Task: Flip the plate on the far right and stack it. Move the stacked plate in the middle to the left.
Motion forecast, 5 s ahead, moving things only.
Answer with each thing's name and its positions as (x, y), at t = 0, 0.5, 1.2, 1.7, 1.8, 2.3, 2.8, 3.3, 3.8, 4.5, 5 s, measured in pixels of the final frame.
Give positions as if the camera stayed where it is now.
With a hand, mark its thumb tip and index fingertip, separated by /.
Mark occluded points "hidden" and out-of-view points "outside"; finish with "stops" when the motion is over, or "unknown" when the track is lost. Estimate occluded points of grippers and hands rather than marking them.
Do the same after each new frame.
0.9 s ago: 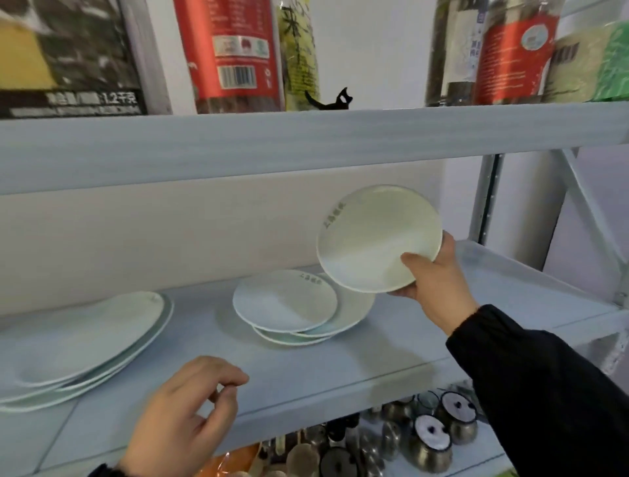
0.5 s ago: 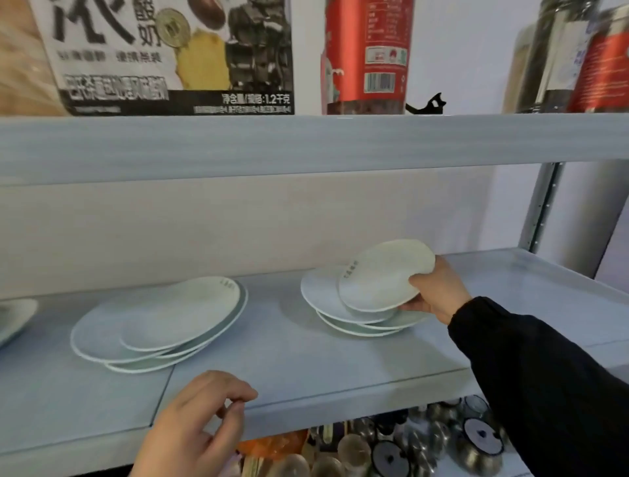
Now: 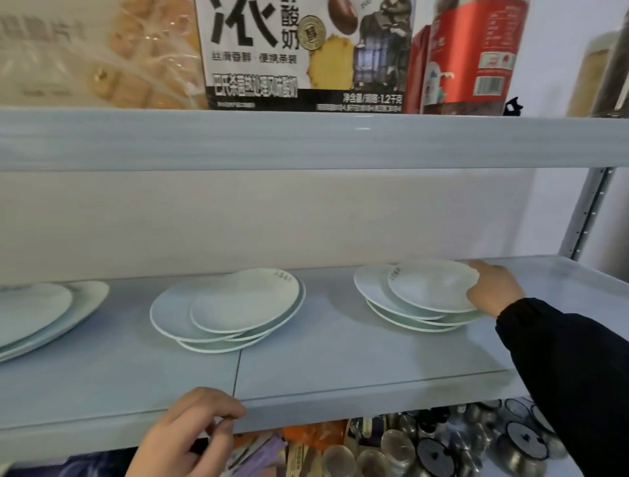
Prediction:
stack of four white plates: (229, 310) (229, 310) (229, 310) (232, 311) (233, 310) (231, 310) (226, 314) (233, 325) (244, 336) stops
left hand: (226, 417)/(241, 417) (164, 422)/(181, 418) (134, 305)/(130, 284) (161, 315)/(156, 297) (160, 319)/(160, 299) (176, 322)/(164, 301) (183, 334)/(186, 307) (183, 360)/(171, 326) (183, 364)/(181, 330) (184, 376)/(197, 322) (186, 375)/(199, 317)
right hand: (480, 291)/(463, 274) (443, 274)/(458, 246) (284, 280)/(302, 257) (285, 293)/(298, 271) (286, 297)/(287, 283) (282, 300)/(296, 282) (270, 312)/(270, 302) (266, 328)/(271, 305) (288, 330)/(295, 319) (269, 381)/(275, 320) (268, 378)/(281, 325)

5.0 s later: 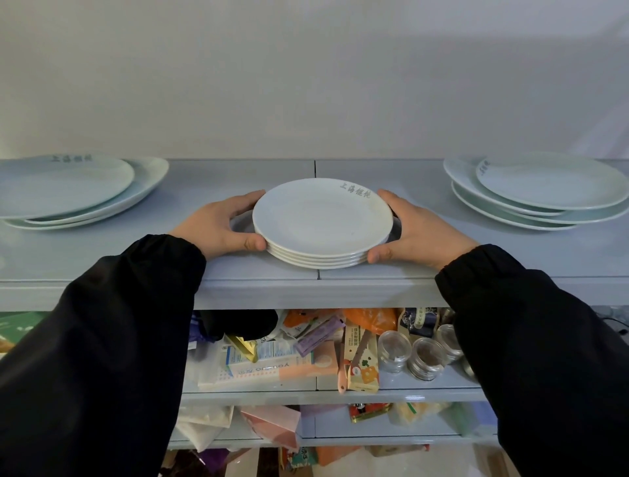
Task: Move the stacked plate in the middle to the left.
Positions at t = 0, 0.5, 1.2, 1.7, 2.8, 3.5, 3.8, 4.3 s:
white plate with lettering: (552, 181) (552, 181) (552, 181) (551, 180) (540, 187) (538, 197) (533, 214) (521, 216)
stack of three white plates: (533, 199) (533, 199) (533, 199) (540, 199) (546, 205) (544, 215) (538, 234) (525, 237)
left hand: (273, 246)/(277, 190) (264, 232)/(265, 188) (451, 140)/(452, 101) (459, 172)/(443, 157) (526, 222)/(481, 179) (512, 234)/(471, 187) (516, 258)/(457, 202) (492, 260)/(441, 205)
right hand: (359, 257)/(365, 208) (363, 253)/(376, 181) outside outside/(622, 152) (586, 204)/(572, 177) (600, 229)/(569, 187) (610, 251)/(554, 199) (580, 256)/(549, 199)

